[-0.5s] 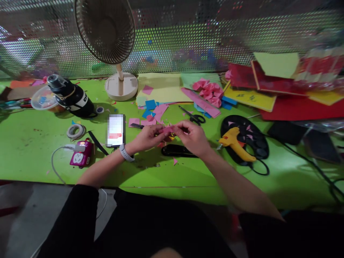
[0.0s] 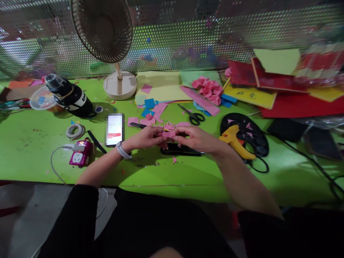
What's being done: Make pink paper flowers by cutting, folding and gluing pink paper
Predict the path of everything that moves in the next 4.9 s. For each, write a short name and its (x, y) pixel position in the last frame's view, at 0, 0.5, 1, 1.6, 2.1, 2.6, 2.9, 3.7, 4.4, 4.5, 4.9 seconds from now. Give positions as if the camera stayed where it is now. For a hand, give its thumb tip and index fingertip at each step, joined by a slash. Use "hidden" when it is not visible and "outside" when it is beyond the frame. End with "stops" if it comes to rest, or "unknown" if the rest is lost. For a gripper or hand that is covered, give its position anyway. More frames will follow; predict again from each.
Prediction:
folded pink paper piece: (169, 132) (170, 124) (166, 125) (165, 129) (166, 129) (166, 129) (167, 128) (167, 130) (168, 129) (168, 129) (167, 127)
left hand: (170, 140)/(168, 142) (166, 126)/(165, 129) (162, 122)/(159, 129) (166, 128)/(160, 133) (166, 133)/(165, 136) (166, 134)/(167, 137) (166, 134)/(167, 137) (169, 138)/(165, 141) (168, 133)/(166, 136) (169, 132)/(166, 136) (164, 126)/(163, 129)
right hand: (171, 139)/(172, 141) (172, 128)/(174, 131) (173, 129)/(172, 127) (169, 136)/(163, 135) (169, 130)/(169, 130) (167, 130)/(168, 130) (167, 130)/(169, 130) (167, 130)/(171, 138) (169, 131)/(172, 135) (172, 128)/(174, 131) (194, 123)/(195, 120)

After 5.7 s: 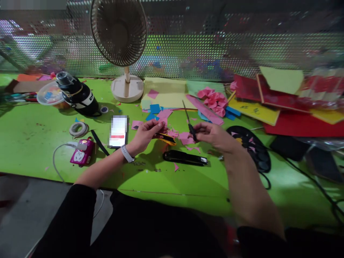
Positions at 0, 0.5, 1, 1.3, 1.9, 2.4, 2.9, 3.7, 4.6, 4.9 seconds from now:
black-handled scissors: (190, 125) (177, 136) (176, 139) (175, 139) (176, 138) (176, 139) (177, 139) (177, 137) (181, 135) (189, 125)
right hand: (189, 137)/(192, 132) (171, 146)/(173, 141) (168, 146)/(172, 143) (168, 146)/(175, 143) (169, 144)/(176, 144) (169, 145)/(178, 145) (171, 144)/(179, 145) (172, 144)/(180, 145) (176, 141)/(182, 142) (186, 130)/(193, 132)

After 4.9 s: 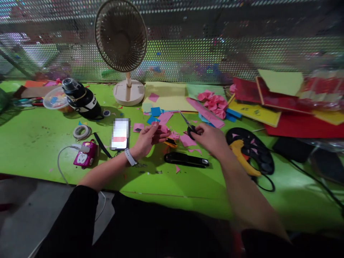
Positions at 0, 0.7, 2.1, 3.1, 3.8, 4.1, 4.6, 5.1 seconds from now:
folded pink paper piece: (163, 129) (171, 136) (186, 125) (182, 130) stops
black-handled scissors: (190, 127) (195, 132) hidden (198, 129) stops
left hand: (160, 123)/(163, 129) (175, 142)/(176, 134) (155, 118)/(154, 120) (182, 132)/(178, 127) (182, 130)/(178, 131) (181, 130)/(178, 132) (183, 131)/(178, 133) (183, 132)/(176, 132)
right hand: (187, 133)/(194, 134) (199, 137)/(200, 134) (188, 126)/(185, 126) (183, 130)/(186, 134) (185, 129)/(188, 123) (184, 130)/(185, 124) stops

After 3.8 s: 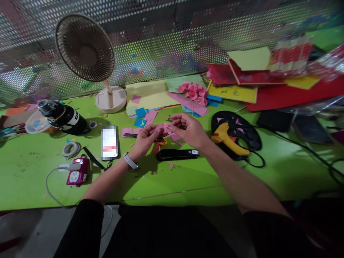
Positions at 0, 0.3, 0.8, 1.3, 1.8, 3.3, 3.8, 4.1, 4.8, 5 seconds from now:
folded pink paper piece: (166, 129) (165, 130) (166, 130) (166, 130) (166, 128) (152, 150) (157, 153) (157, 155) (163, 164) (165, 164)
yellow and black utility knife: (157, 140) (157, 140) (157, 140) (157, 140) (157, 140) (148, 141) stops
small pink paper offcut: hidden hidden hidden hidden hidden hidden (183, 131) (179, 124) (183, 123) (183, 123)
left hand: (164, 130)/(162, 130) (163, 130)/(162, 131) (165, 130)/(163, 132) (165, 132)/(161, 132) (163, 131)/(158, 130) (149, 150)/(146, 151) (155, 153)/(153, 155) (159, 157)/(157, 158) (162, 165)/(159, 167) (163, 166)/(160, 167)
right hand: (167, 127)/(169, 121) (167, 128)/(167, 122) (166, 129)/(165, 124) (166, 130)/(166, 124) (167, 130)/(168, 125) (167, 149)/(163, 144) (178, 134)/(179, 133) (176, 138)/(174, 134) (162, 163)/(156, 143) (164, 163)/(156, 143)

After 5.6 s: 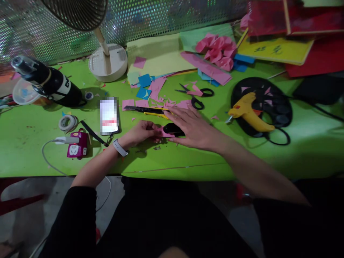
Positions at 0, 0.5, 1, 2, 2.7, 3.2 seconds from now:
right hand: (168, 139)/(161, 114) (166, 116)/(164, 95) (151, 112)/(150, 92) (153, 111)/(149, 98) (153, 111)/(150, 100) (153, 112)/(150, 102)

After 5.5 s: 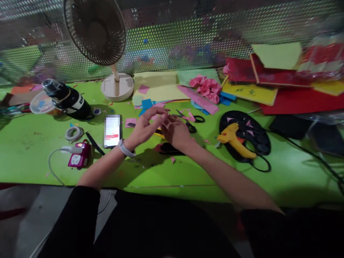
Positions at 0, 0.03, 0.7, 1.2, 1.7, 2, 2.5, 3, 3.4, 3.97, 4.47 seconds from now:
folded pink paper piece: (159, 148) (159, 148) (161, 149) (159, 145) (159, 144) (158, 137) (154, 137) (155, 139) (157, 145) (158, 148) (159, 149)
black stapler: (175, 149) (175, 149) (177, 148) (166, 108) (161, 108) stops
left hand: (166, 118)/(169, 118) (162, 117)/(164, 118) (160, 149)/(161, 146) (156, 145)/(157, 141) (156, 142)/(158, 140) (154, 137)/(155, 132) (154, 136)/(154, 138) (155, 138)/(155, 141) (157, 142)/(158, 143) (159, 147)/(162, 148) (161, 152)/(161, 151)

